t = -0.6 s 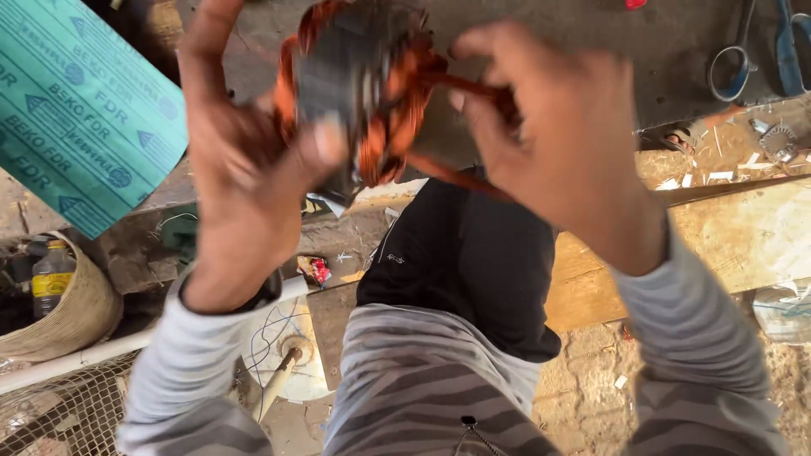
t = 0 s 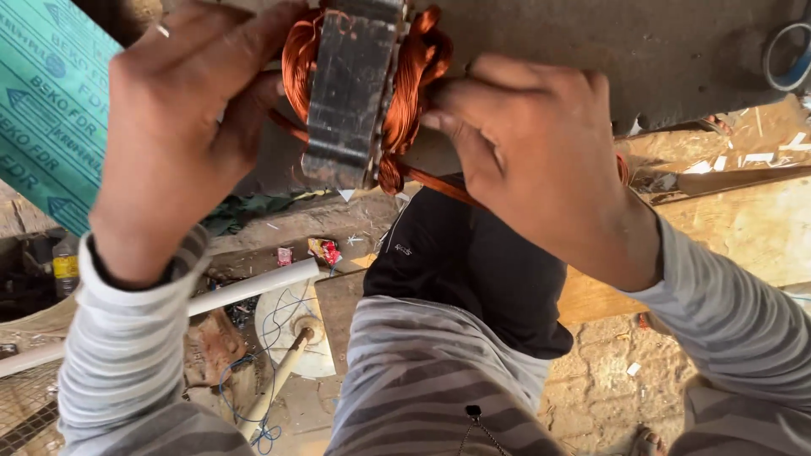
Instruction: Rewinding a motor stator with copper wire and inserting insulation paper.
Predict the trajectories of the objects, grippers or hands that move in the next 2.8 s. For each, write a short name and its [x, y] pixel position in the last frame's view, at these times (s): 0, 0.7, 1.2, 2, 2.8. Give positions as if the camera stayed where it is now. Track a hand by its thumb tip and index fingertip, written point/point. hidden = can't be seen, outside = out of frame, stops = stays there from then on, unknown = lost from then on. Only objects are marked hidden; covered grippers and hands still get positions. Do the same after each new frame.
motor stator with copper windings: [355, 95] [363, 84] [371, 84] [362, 86] [370, 87]
loose copper wire coil: [446, 187] [437, 177] [489, 198] [505, 211] [496, 217]
left hand: [260, 61]/[272, 31] [302, 126]/[316, 103] [310, 116]/[316, 94] [308, 117]/[321, 87] [304, 158]/[332, 124]
right hand: [443, 116]/[443, 120] [446, 125]/[444, 137] [443, 123]/[428, 120] [434, 118]/[439, 125] [592, 29]/outside

